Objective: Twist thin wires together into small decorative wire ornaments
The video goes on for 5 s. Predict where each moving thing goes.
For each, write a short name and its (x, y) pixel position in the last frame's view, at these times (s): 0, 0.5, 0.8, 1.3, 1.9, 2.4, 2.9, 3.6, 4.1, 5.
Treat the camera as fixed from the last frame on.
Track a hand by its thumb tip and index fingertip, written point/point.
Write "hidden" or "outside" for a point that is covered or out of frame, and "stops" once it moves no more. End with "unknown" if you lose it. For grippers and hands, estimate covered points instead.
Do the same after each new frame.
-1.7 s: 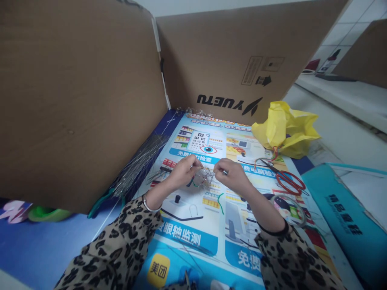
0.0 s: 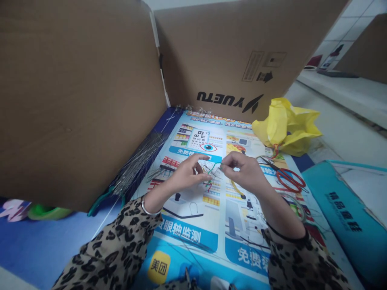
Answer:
short green wire: (215, 166) (210, 165) (208, 164) (205, 162) (208, 167) hidden hidden hidden hidden hidden
left hand: (212, 178)/(210, 160) (202, 165)/(203, 166) (202, 170)/(202, 172) (194, 162)/(199, 158) (202, 166)/(206, 169) (202, 170)/(206, 171) (201, 171)/(206, 172) (197, 172)/(202, 172) (198, 173)/(202, 173) (203, 170)/(203, 171)
right hand: (225, 168)/(226, 169) (223, 166)/(216, 163) (209, 175)/(201, 164) (218, 163)/(215, 163) (220, 168)/(217, 171) (221, 171)/(218, 174) (213, 177)/(210, 181) (220, 172)/(218, 176) (220, 170)/(219, 172) (215, 167)/(212, 169)

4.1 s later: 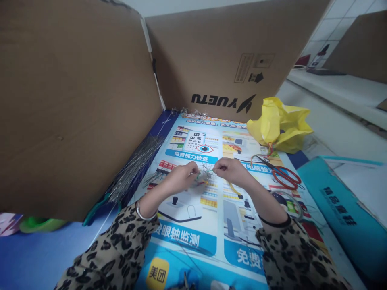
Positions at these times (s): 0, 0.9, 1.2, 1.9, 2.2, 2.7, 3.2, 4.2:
left hand: (194, 176)/(198, 175) (199, 172)/(199, 173) (198, 173)/(199, 173) (196, 171)/(201, 167) (197, 172)/(200, 174) (198, 170)/(199, 175) (202, 172)/(201, 175) (195, 174)/(201, 177)
right hand: (216, 171)/(215, 173) (211, 169)/(208, 171) (210, 169)/(207, 173) (207, 170)/(205, 170) (206, 170)/(203, 171) (209, 170)/(207, 172) (208, 174)/(209, 179) (208, 169)/(206, 172)

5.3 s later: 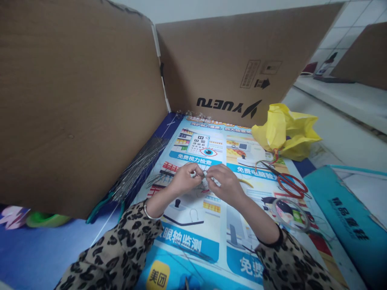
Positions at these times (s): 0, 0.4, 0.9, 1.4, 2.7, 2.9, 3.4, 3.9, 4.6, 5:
multicolored wire ornament: (204, 182) (204, 184) (204, 185) (204, 178) (205, 181) (206, 178) (207, 180) (208, 180) (210, 181) (214, 182)
left hand: (200, 177)/(201, 177) (199, 175)/(203, 178) (201, 176)/(206, 179) (193, 170)/(195, 173) (200, 171)/(201, 177) (199, 169)/(200, 174) (201, 172)/(202, 177) (202, 172)/(204, 176) (204, 175)/(205, 180) (207, 183)/(210, 187)
right hand: (209, 178)/(206, 179) (212, 174)/(207, 174) (210, 175)/(204, 178) (216, 174)/(213, 177) (212, 175)/(208, 176) (214, 172)/(210, 173) (215, 173)/(210, 175) (215, 173)/(210, 175) (215, 173)/(214, 173) (219, 172)/(216, 172)

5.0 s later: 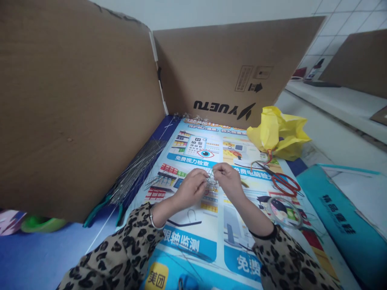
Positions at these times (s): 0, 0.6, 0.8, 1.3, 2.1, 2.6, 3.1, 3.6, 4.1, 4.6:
multicolored wire ornament: (211, 182) (210, 185) (208, 185) (204, 184) (203, 186) (201, 186) (203, 186) (203, 186) (201, 179) (201, 178)
left hand: (204, 184)/(207, 188) (207, 182)/(208, 186) (204, 176)/(206, 180) (202, 177)/(204, 177) (200, 178)/(200, 180) (202, 178)/(198, 177) (197, 178)/(199, 182) (199, 178)/(202, 181) (192, 171)/(194, 174) (196, 171)/(195, 172)
right hand: (216, 172)/(213, 172) (214, 172)/(212, 173) (212, 173)/(210, 175) (211, 177)/(208, 180) (207, 178)/(201, 177) (208, 181)/(203, 182) (208, 176)/(205, 178) (207, 177)/(203, 179) (213, 177)/(212, 178) (212, 174)/(211, 175)

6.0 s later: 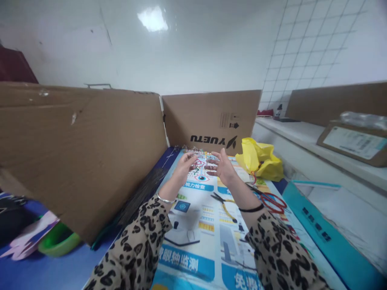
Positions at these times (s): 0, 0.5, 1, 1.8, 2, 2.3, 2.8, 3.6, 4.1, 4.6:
multicolored wire ornament: (203, 167) (205, 156) (207, 157) (210, 158) (210, 159) (208, 159) (207, 158) (208, 160) stops
left hand: (197, 156)/(196, 155) (198, 151)/(196, 149) (210, 169)/(202, 146) (212, 165)/(207, 149) (214, 166)/(207, 149) (204, 156)/(204, 150) (201, 157)/(200, 147) (211, 168)/(208, 150) (214, 173)/(209, 149) (213, 172)/(209, 151)
right hand: (221, 149)/(211, 153) (214, 148)/(212, 148) (218, 149)/(217, 149) (218, 152)/(217, 151) (218, 152)/(217, 152) (216, 152)/(215, 152) (215, 151)/(213, 150) (220, 154)/(220, 148) (221, 153)/(220, 147) (219, 152)/(215, 148)

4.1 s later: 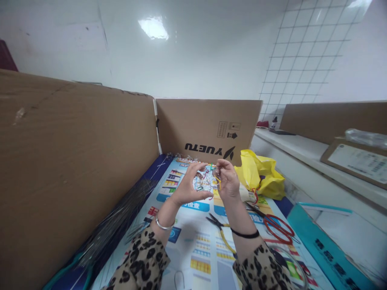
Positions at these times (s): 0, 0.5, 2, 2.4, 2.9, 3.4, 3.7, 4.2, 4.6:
multicolored wire ornament: (207, 180) (209, 180) (216, 182) (221, 185) (217, 185) (212, 183) (211, 183) (211, 183) (208, 181)
left hand: (213, 197)/(208, 165) (212, 195)/(208, 166) (219, 201)/(216, 180) (223, 204)/(224, 184) (219, 204)/(216, 180) (213, 199)/(211, 175) (211, 196)/(209, 174) (210, 196)/(208, 175) (210, 195)/(206, 179)
right hand: (221, 170)/(221, 162) (219, 169)/(215, 163) (224, 172)/(224, 168) (229, 173)/(229, 170) (225, 177)/(219, 169) (223, 173)/(219, 170) (223, 172)/(221, 170) (221, 175)/(221, 170) (219, 177)/(221, 170)

